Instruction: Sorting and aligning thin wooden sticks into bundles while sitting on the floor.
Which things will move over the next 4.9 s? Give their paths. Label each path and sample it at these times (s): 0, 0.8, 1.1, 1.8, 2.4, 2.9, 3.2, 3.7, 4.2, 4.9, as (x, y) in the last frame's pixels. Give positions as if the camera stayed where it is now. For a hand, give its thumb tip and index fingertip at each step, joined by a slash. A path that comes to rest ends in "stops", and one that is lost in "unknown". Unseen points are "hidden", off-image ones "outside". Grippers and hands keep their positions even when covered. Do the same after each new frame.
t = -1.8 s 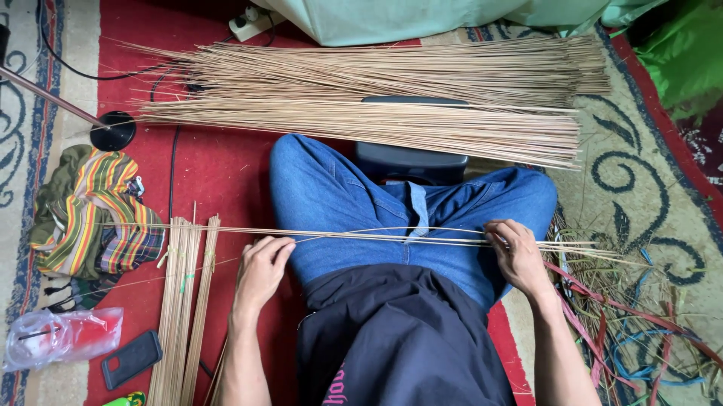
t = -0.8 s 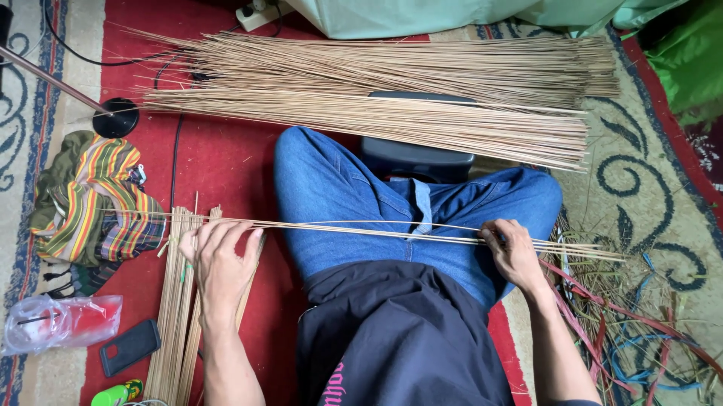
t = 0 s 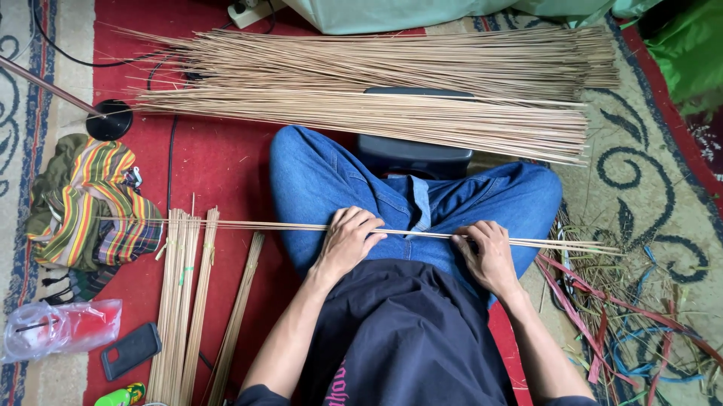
small bunch of thin wooden sticks: (367, 230) (369, 231) (369, 231) (369, 231) (369, 231) (369, 231) (369, 231) (369, 231) (369, 231) (370, 254)
thin wooden stick: hidden hidden hidden (374, 138) (380, 170) (370, 222) (367, 253) (378, 234) (377, 233) (375, 254)
left hand: (385, 235)/(384, 224) (384, 181)/(381, 163) (380, 163)/(377, 135) (368, 149)/(371, 135) (374, 170)/(364, 167) (308, 228)/(300, 229) (281, 239)/(274, 245) (273, 236)/(264, 239) (268, 245)/(260, 248) (337, 262)/(328, 251)
right hand: (452, 238)/(456, 236) (441, 185)/(444, 177) (435, 153)/(435, 139) (440, 150)/(442, 149) (487, 196)/(498, 199) (502, 232)/(508, 235) (509, 241)/(514, 241) (508, 240)/(515, 237) (506, 239)/(512, 237) (463, 253)/(463, 251)

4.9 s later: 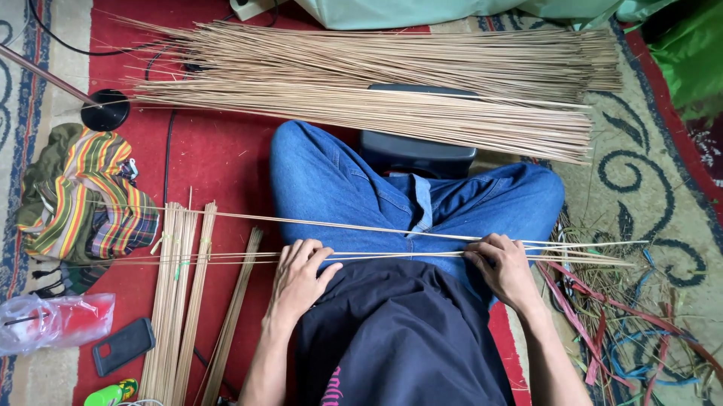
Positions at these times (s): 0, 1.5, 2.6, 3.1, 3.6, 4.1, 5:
small bunch of thin wooden sticks: (373, 255) (380, 227) (384, 226) (355, 238) stops
thin wooden stick: hidden hidden hidden hidden hidden (374, 158) (390, 168)
left hand: (340, 262)/(331, 252) (381, 236)/(379, 220) (507, 290)/(519, 242) (446, 228)/(446, 181) (383, 174)/(371, 143) (372, 174)/(372, 155) (373, 167)/(370, 162)
right hand: (466, 255)/(466, 253) (458, 244)/(464, 228) (656, 243)/(617, 232) (535, 196)/(547, 187) (435, 169)/(439, 152) (443, 175)/(445, 175) (471, 189)/(473, 189)

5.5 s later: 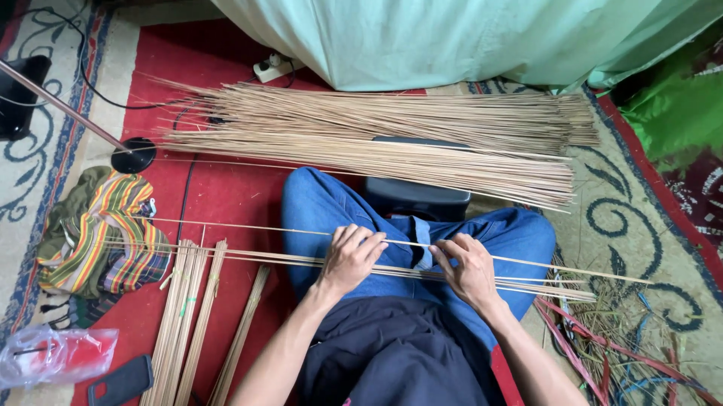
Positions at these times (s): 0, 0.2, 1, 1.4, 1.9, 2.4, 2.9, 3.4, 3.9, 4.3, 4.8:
small bunch of thin wooden sticks: (361, 267) (361, 267) (361, 267) (361, 267) (361, 267) (361, 267) (361, 267) (360, 253) stops
thin wooden stick: (395, 241) (393, 251) (389, 257) (393, 258) (414, 258) (414, 257) (406, 267) (383, 254) hidden hidden hidden
left hand: (387, 243)/(385, 238) (339, 248)/(336, 244) (316, 251)/(313, 248) (322, 254)/(323, 252) (309, 252)/(309, 248) (311, 255)/(308, 249) (361, 266)/(362, 263) (353, 253)/(349, 245) (380, 271)/(372, 245) (392, 275)/(373, 241) (391, 261)/(380, 241)
right hand: (431, 250)/(437, 249) (442, 258)/(446, 258) (467, 262)/(470, 261) (462, 266)/(465, 263) (473, 261)/(476, 259) (467, 262)/(470, 262) (446, 271)/(447, 268) (450, 267)/(448, 261) (424, 271)/(429, 252) (423, 266)/(427, 254) (424, 260)/(426, 255)

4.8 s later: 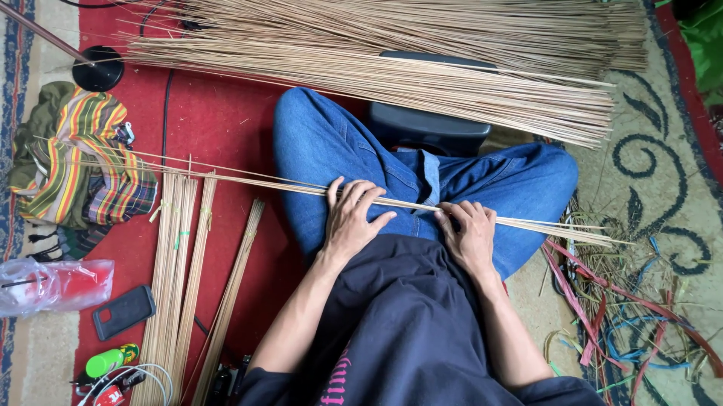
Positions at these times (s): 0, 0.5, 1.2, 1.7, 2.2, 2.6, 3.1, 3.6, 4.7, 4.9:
small bunch of thin wooden sticks: (361, 198) (361, 198) (372, 215) (372, 215) (372, 215) (372, 215) (372, 215) (364, 207) (361, 200) (363, 201)
thin wooden stick: hidden hidden (375, 108) (377, 118) (380, 128) (399, 172) (396, 213) (406, 217) (450, 224) (450, 238)
left hand: (396, 214)/(384, 193) (393, 209)/(384, 196) (384, 137)/(390, 104) (369, 146)/(387, 113) (370, 125)/(377, 114) (382, 172)/(388, 166) (387, 212)/(385, 210) (366, 206)/(365, 205) (343, 198)/(345, 198) (373, 212)/(374, 212)
right hand: (433, 214)/(436, 208) (433, 213)/(441, 212) (469, 143)/(478, 126) (473, 141)/(477, 141) (496, 157)/(497, 156) (476, 191)/(481, 185) (444, 225)/(449, 231) (445, 228)/(446, 230) (448, 227)/(444, 229) (421, 232)/(420, 234)

